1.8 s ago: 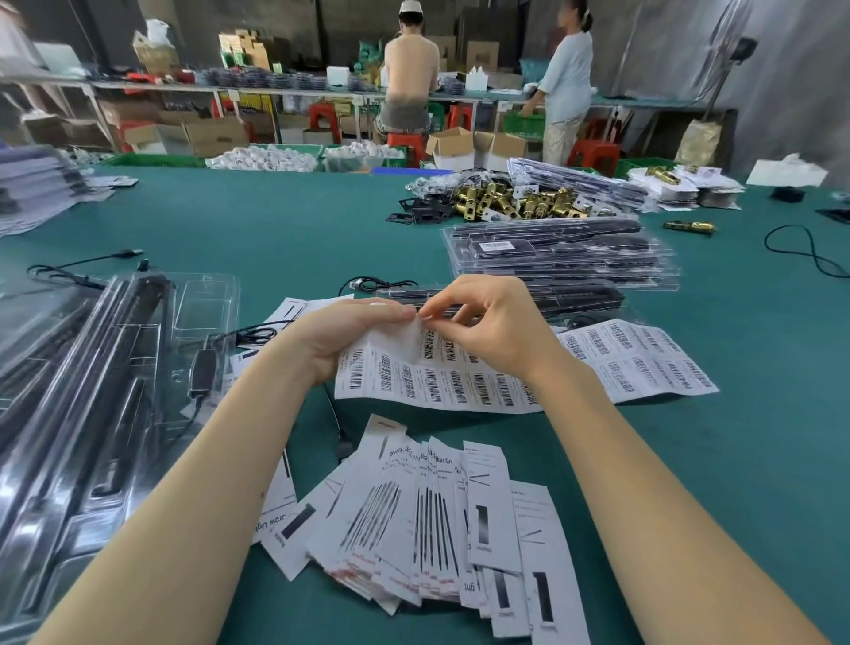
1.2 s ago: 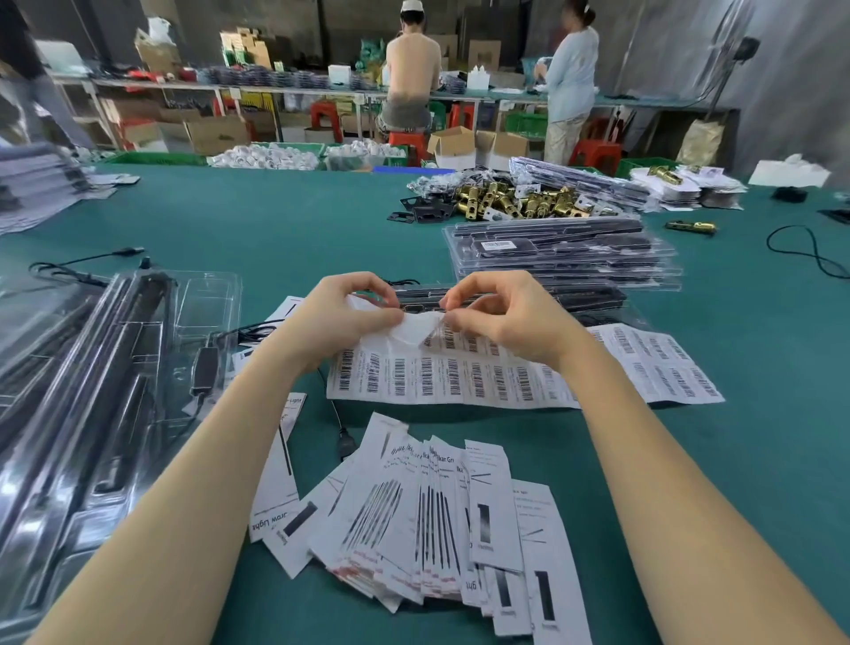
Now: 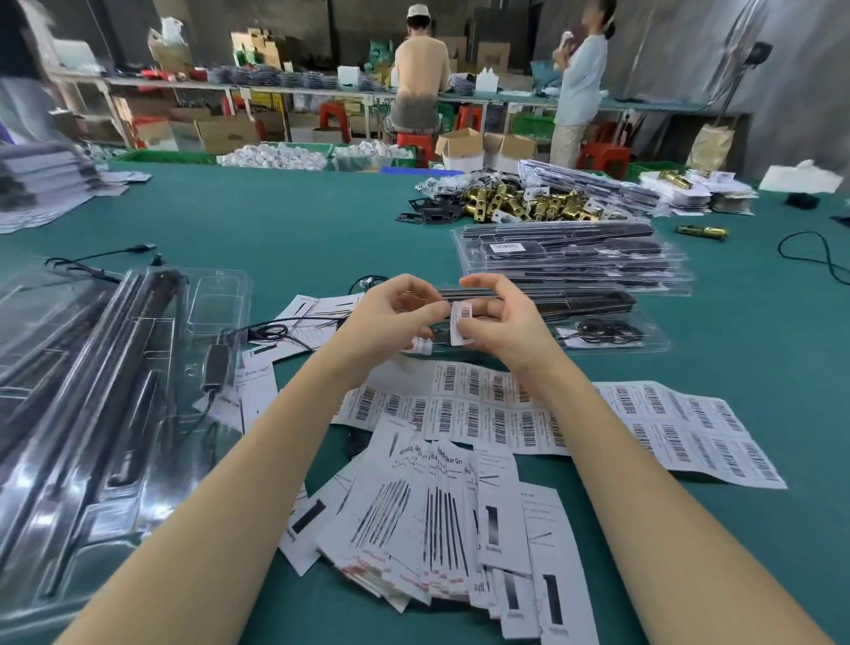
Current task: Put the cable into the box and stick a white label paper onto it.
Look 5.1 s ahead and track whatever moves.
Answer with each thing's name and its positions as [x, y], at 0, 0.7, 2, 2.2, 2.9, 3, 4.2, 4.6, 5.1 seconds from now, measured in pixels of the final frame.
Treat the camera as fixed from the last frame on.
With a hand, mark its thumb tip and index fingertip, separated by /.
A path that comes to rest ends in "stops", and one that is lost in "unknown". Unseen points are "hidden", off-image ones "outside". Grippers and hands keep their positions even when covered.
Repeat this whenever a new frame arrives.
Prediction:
small white barcode label: [461, 322] [451, 313] [441, 317] [442, 320] [439, 325] [440, 325] [442, 329] stops
left hand: [450, 300]/[442, 301] [445, 306]/[440, 308] [442, 349]/[413, 312] [443, 349]/[417, 313] [441, 345]/[423, 320] [442, 344]/[428, 328] [447, 341]/[431, 340] [449, 345]/[430, 340] [433, 323]/[425, 326]
right hand: [455, 324]/[459, 284] [448, 311]/[458, 257] [455, 309]/[461, 314] [456, 311]/[463, 316] [452, 315]/[458, 319] [453, 315]/[459, 319] [458, 320]/[459, 324] [466, 320]/[468, 319] [468, 320]/[461, 323]

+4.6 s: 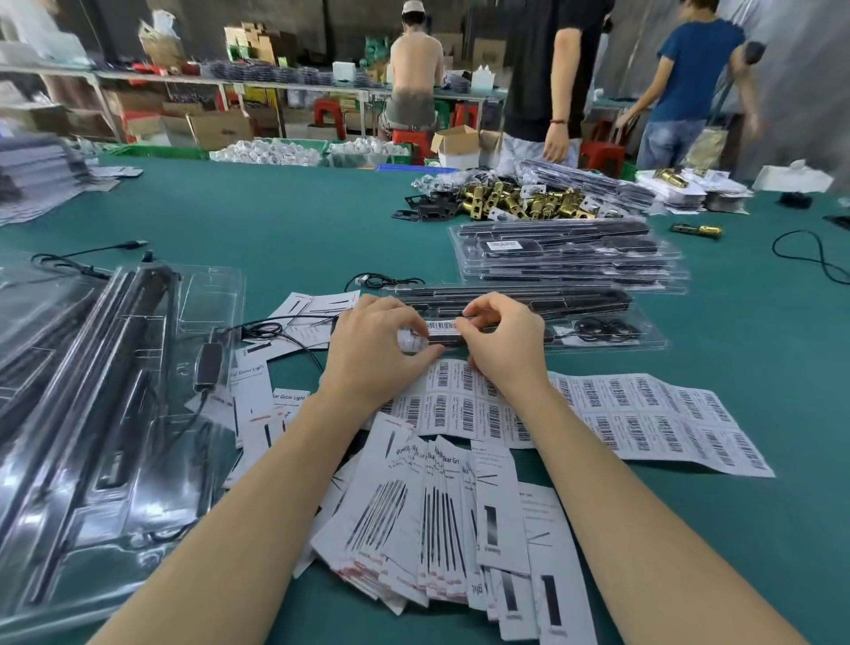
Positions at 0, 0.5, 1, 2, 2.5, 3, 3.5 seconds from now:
small white barcode label: [442, 327] [441, 327] [437, 327] [447, 330] [455, 324] [464, 319] [496, 261]
transparent plastic box with parts: [547, 317] [547, 317] [547, 317] [536, 316] [539, 310] [536, 295] [558, 252]
left hand: [445, 343]/[426, 338] [429, 320]/[421, 323] [398, 315]/[390, 308] [387, 312]/[372, 320] [415, 293]/[402, 301] [422, 310]/[402, 293] [451, 252]/[439, 244]
right hand: [462, 318]/[465, 316] [465, 318]/[458, 320] [459, 318]/[455, 317] [467, 313]/[463, 331] [450, 306]/[460, 330] [408, 340]/[438, 380] [418, 328]/[447, 368]

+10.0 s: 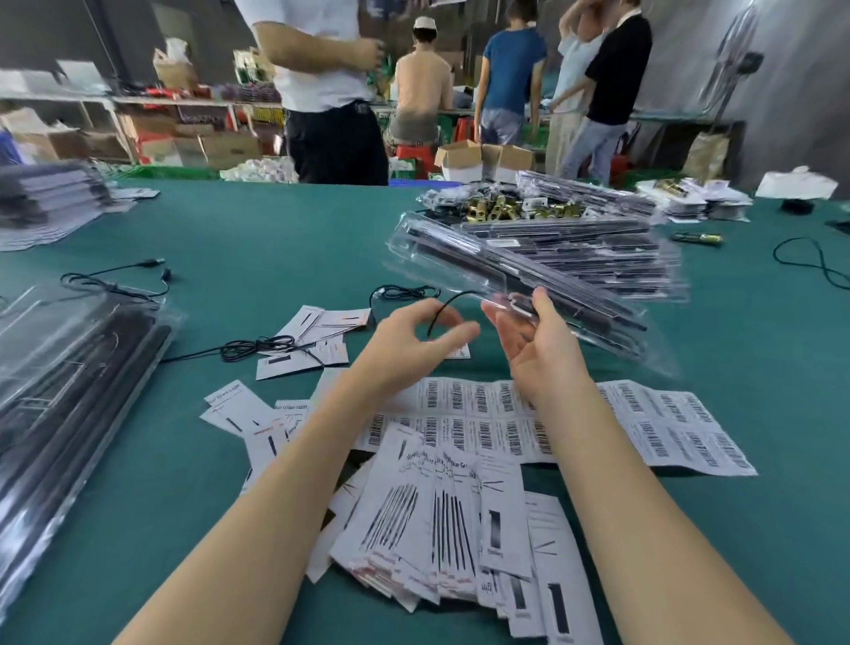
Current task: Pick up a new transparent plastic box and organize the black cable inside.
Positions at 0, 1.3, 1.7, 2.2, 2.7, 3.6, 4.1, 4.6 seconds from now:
transparent plastic box with parts: [529, 290] [558, 323] [589, 325] stops
bundled black USB cable: [405, 293] [405, 293] [462, 304] [489, 296] [456, 319] [456, 320] [446, 309] [453, 301]
left hand: [474, 327]/[465, 329] [455, 333]/[449, 330] [462, 336]/[460, 327] [459, 299]/[463, 342] [435, 290]/[443, 281] [453, 320]/[452, 303] [441, 301]/[438, 301] [444, 310]/[440, 293]
right hand: [534, 287]/[511, 298] [525, 320]/[512, 361] [495, 313]/[493, 344] [489, 300]/[484, 287] [455, 328]/[451, 314] [491, 298]/[488, 296] [473, 301]/[453, 318] [481, 304]/[461, 296]

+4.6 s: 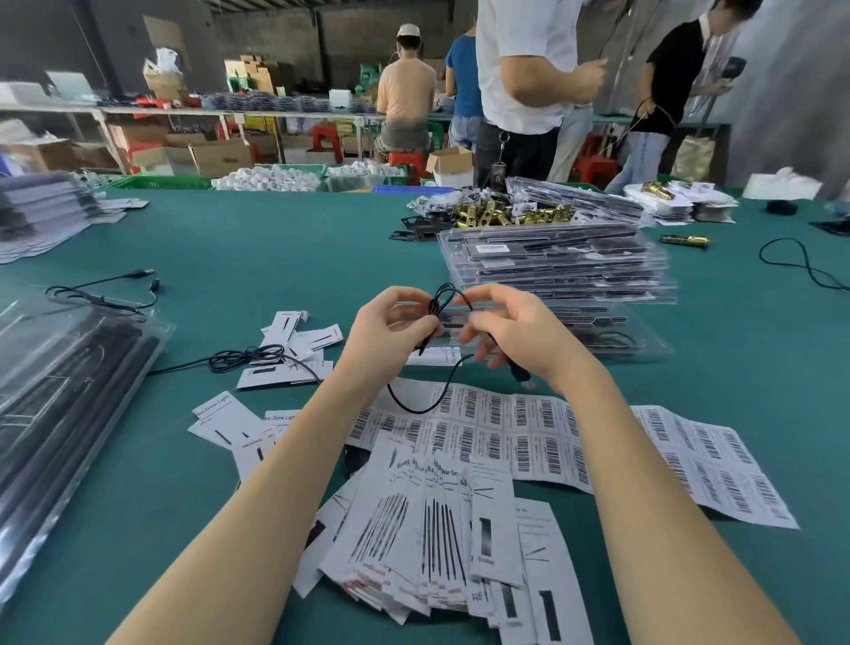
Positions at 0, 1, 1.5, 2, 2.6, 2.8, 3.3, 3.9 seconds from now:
bundled black USB cable: [438, 309] [447, 298] [450, 303] [422, 291] [423, 289] [421, 291] [451, 295] [450, 302]
left hand: [434, 316]/[430, 300] [447, 311]/[441, 291] [455, 316]/[446, 307] [426, 294]/[418, 289] [427, 298]/[415, 294] [428, 299]/[416, 296] [446, 307]/[444, 297] [447, 312]/[449, 300]
right hand: [471, 309]/[451, 302] [469, 294]/[463, 298] [466, 286]/[463, 283] [443, 320]/[441, 314] [464, 312]/[464, 299] [457, 319]/[457, 310] [445, 315]/[450, 306] [459, 308]/[459, 293]

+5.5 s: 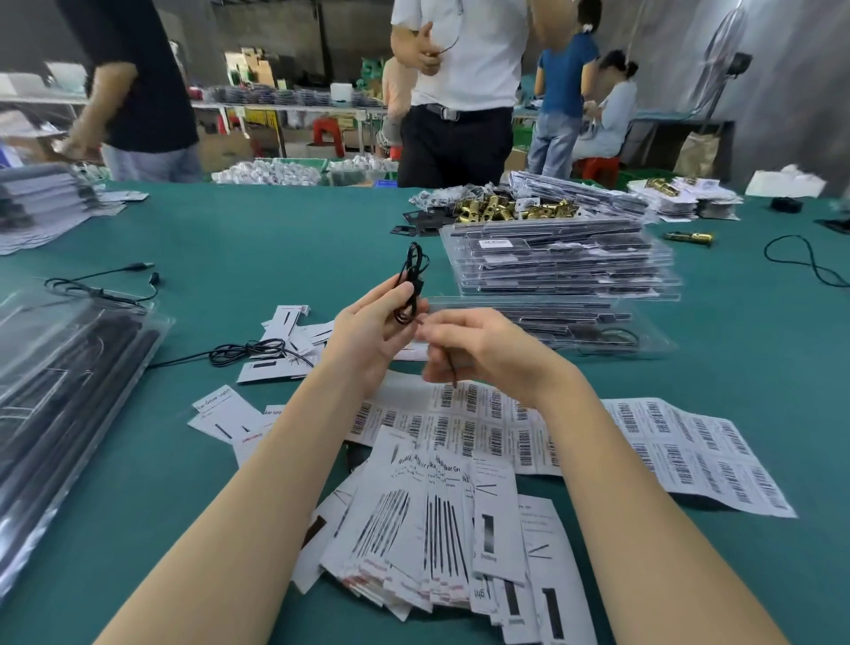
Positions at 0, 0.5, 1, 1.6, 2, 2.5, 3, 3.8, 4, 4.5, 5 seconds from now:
bundled black USB cable: [410, 282] [450, 287] [468, 322] [445, 275] [441, 283] [448, 283] [456, 283] [431, 331] [438, 323] [450, 301] [472, 311]
left hand: [413, 290]/[413, 279] [435, 293]/[451, 276] [452, 323]/[467, 314] [430, 282]/[436, 276] [432, 283]/[423, 273] [432, 285]/[448, 270] [437, 284]/[449, 277] [424, 326]/[445, 323] [422, 320]/[440, 316] [445, 300]/[444, 289] [457, 308]/[462, 306]
right hand: [420, 331]/[415, 344] [464, 317]/[456, 330] [480, 323]/[477, 326] [449, 292]/[444, 299] [448, 307]/[443, 302] [447, 308]/[448, 298] [453, 321]/[448, 312] [457, 320]/[448, 308] [460, 317]/[452, 306] [462, 323]/[469, 315] [475, 332]/[471, 280]

